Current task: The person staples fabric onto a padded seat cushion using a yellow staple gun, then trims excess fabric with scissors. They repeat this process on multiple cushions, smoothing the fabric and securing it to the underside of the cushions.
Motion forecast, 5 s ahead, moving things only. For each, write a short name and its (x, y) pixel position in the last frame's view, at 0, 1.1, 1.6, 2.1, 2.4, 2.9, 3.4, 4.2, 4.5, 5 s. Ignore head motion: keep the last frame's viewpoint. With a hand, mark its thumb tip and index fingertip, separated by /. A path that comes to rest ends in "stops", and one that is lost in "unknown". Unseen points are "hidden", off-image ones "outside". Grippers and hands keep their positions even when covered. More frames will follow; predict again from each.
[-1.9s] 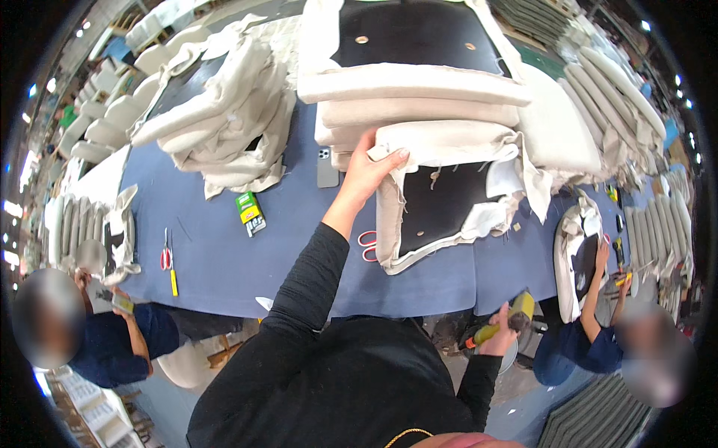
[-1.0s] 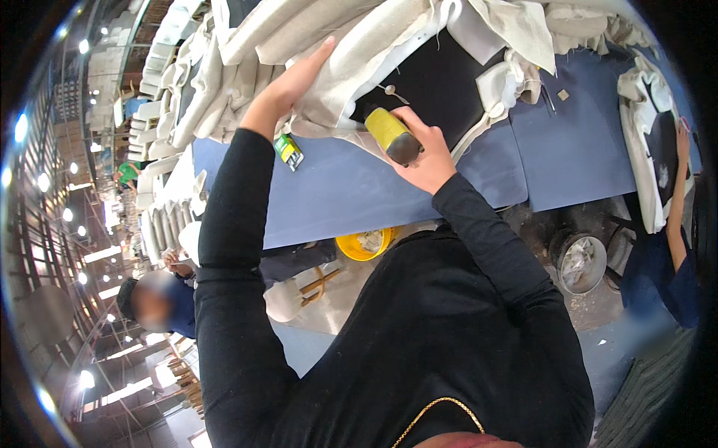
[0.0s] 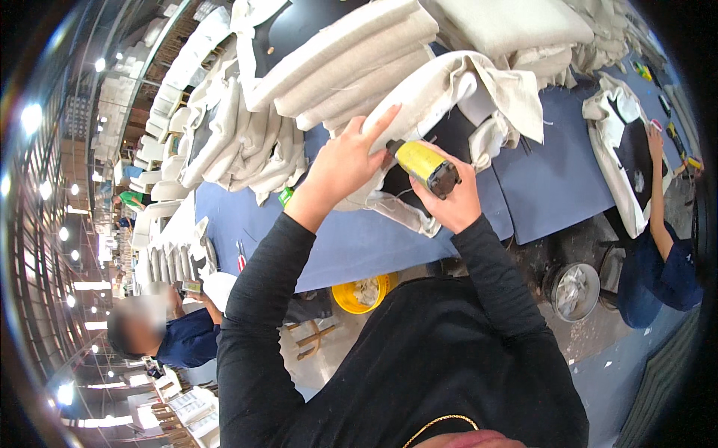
beige fabric-covered seat cushion: (432, 125) (427, 128) (426, 129) (433, 133) (432, 136) (433, 137) (431, 139) (424, 142) (424, 139) (419, 146)
yellow staple gun: (426, 167) (414, 182) (405, 200) (407, 204) (420, 200) (408, 218) (405, 221) (408, 227) (397, 228) (505, 190)
left hand: (380, 157)/(395, 107) (365, 161)/(364, 119) (363, 177)/(377, 124) (365, 189)/(382, 128) (363, 188)/(379, 133) (365, 191)/(384, 134) (369, 199)/(386, 136) (361, 208)/(359, 145) (360, 208)/(358, 144) (374, 214)/(352, 163)
right hand: (414, 180)/(415, 147) (399, 195)/(397, 158) (399, 211)/(396, 165) (400, 216)/(397, 171) (406, 217)/(404, 172) (401, 229)/(397, 181) (397, 231)/(392, 186) (397, 238)/(389, 189) (389, 243)/(381, 192) (501, 199)/(509, 170)

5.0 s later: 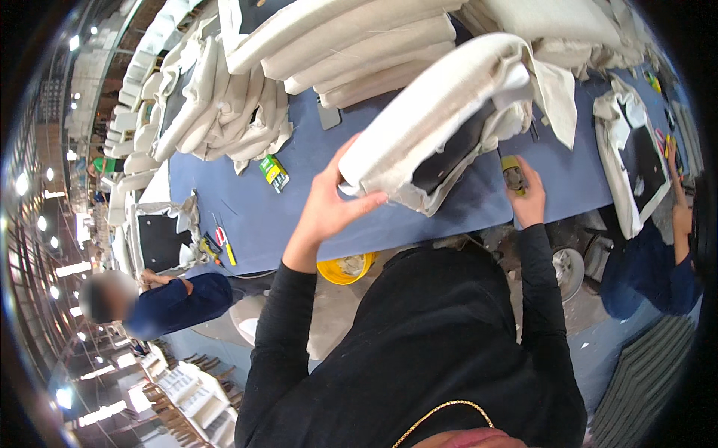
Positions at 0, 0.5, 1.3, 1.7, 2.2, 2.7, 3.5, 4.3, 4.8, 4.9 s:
beige fabric-covered seat cushion: (443, 125) (515, 201) (517, 183) (513, 184) (513, 186) (505, 184) (509, 185) (510, 184) (539, 183) (549, 181)
left hand: (387, 199)/(361, 136) (434, 243)/(442, 193) (455, 209)/(438, 168) (461, 212)/(454, 163) (462, 213)/(456, 165) (447, 213)/(437, 176) (409, 213)/(430, 213) (440, 159)/(443, 162) (489, 149)/(513, 128) (490, 149)/(526, 139)
right hand: (508, 185)/(521, 158) (602, 200)/(604, 181) (580, 176)/(582, 169) (567, 244)/(547, 242) (581, 225)/(559, 217) (568, 267)/(548, 259) (580, 245)/(575, 246) (570, 273)/(569, 270) (577, 256)/(569, 249) (587, 249)/(581, 250)

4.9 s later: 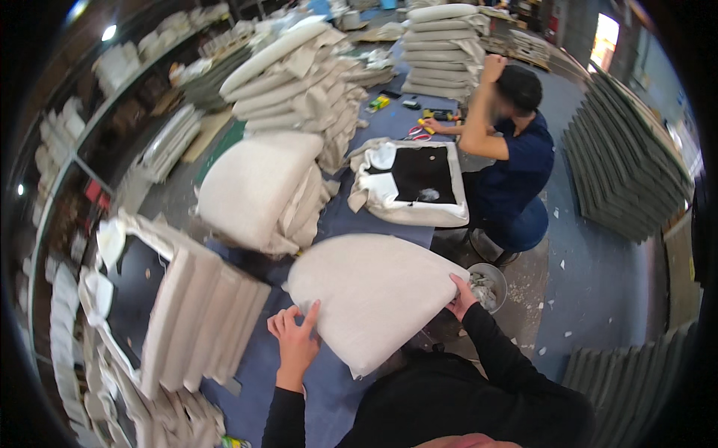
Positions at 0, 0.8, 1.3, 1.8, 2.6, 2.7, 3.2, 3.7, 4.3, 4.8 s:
beige fabric-covered seat cushion: (370, 293) (313, 335) (274, 337) (265, 342) (274, 331) (273, 330) (263, 337) (260, 340) (263, 340) (267, 336)
yellow staple gun: hidden (385, 278) (384, 276) (384, 277) (384, 277) (386, 277) (310, 302) (289, 312) (296, 305) (282, 286)
left hand: (313, 331)/(319, 305) (291, 365)/(286, 326) (258, 336)/(230, 315) (268, 323)/(236, 296) (244, 273)/(254, 287) (243, 272)/(253, 285) (234, 265)/(247, 277) (232, 266)/(232, 263) (260, 273)/(245, 246) (256, 280)/(244, 248)
right hand: (449, 276)/(452, 275) (364, 297)/(355, 306) (384, 306)/(377, 287) (303, 320)/(298, 319) (376, 302)/(374, 283) (390, 303)/(386, 281) (319, 316)/(316, 294) (291, 327)/(288, 303) (299, 318)/(293, 299) (290, 302)/(280, 266)

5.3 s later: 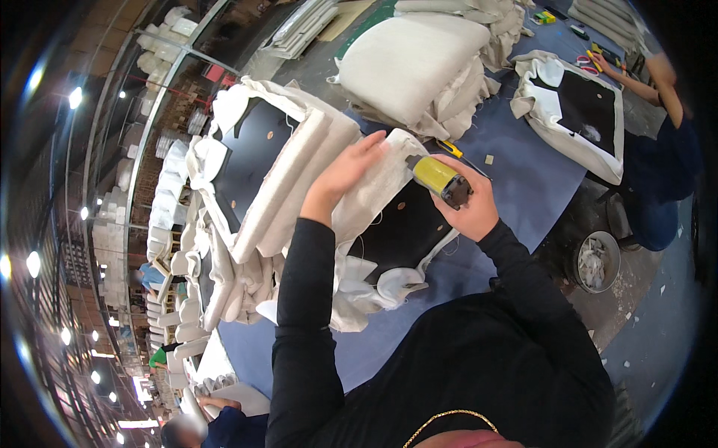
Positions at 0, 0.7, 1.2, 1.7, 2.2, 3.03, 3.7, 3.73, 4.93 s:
beige fabric-covered seat cushion: (387, 222) (394, 224) (398, 230) (401, 231) (390, 231) (393, 239) (386, 236) stops
yellow staple gun: (441, 180) (449, 179) (445, 186) (454, 188) (434, 187) (432, 210) (429, 209) (429, 209) (415, 231)
left hand: (387, 147)/(384, 136) (405, 165)/(408, 129) (402, 177)/(414, 133) (412, 181)/(413, 131) (392, 172)/(390, 141) (393, 192)/(408, 148) (369, 178)/(370, 160) (369, 179)/(369, 161) (359, 194)/(363, 172)
right hand: (436, 193)/(436, 155) (436, 190)/(439, 159) (434, 197)/(434, 165) (440, 199)/(440, 169) (422, 194)/(424, 162) (423, 219)/(424, 188) (417, 217)/(421, 187) (416, 216)/(420, 185) (405, 233)/(407, 203)

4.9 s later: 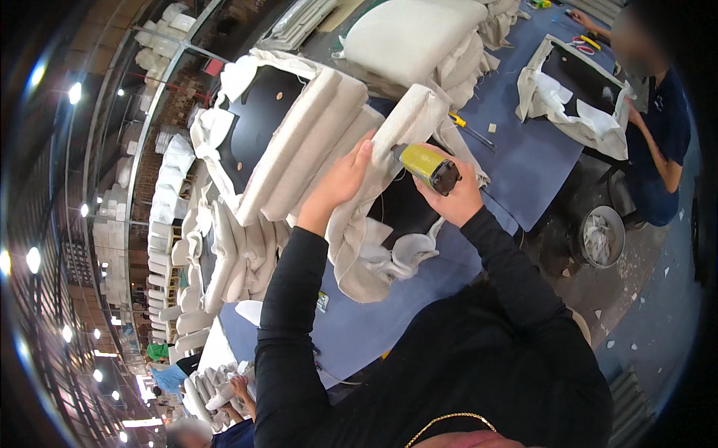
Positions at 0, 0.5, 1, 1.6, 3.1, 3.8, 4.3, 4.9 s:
beige fabric-covered seat cushion: (393, 196) (392, 202) (401, 168) (384, 201) (433, 308) (405, 259) (413, 251) (428, 246)
yellow staple gun: (429, 167) (414, 186) (401, 197) (411, 189) (518, 179) stops
left hand: (368, 145)/(371, 129) (378, 173)/(386, 131) (369, 183)/(386, 133) (371, 187)/(367, 148) (369, 363)/(355, 351) (382, 318)/(374, 309) (376, 284)/(373, 281) (358, 232)/(347, 231)
right hand: (417, 180)/(417, 150) (406, 200)/(404, 163) (399, 213)/(391, 175) (401, 204)/(395, 164) (452, 209)/(451, 220) (487, 189)/(488, 171) (437, 230)/(446, 183) (436, 237)/(445, 189)

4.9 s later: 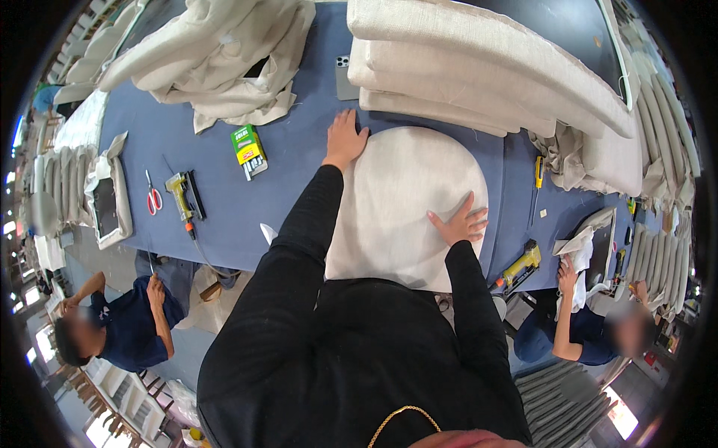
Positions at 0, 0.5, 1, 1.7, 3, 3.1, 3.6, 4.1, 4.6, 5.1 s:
left hand: (364, 126)/(352, 110) (342, 254)/(327, 232) (344, 213)/(332, 199) (337, 102)/(334, 95) (336, 140)/(334, 130) (318, 170)/(339, 164) (293, 238)/(309, 219) (326, 214)/(337, 204) (346, 264)/(326, 249) (349, 210)/(327, 193)
right hand: (426, 214)/(474, 194) (430, 204)/(476, 185) (436, 255)/(466, 222) (430, 270)/(463, 238) (434, 268)/(467, 237) (435, 264)/(467, 233) (446, 256)/(467, 225) stops

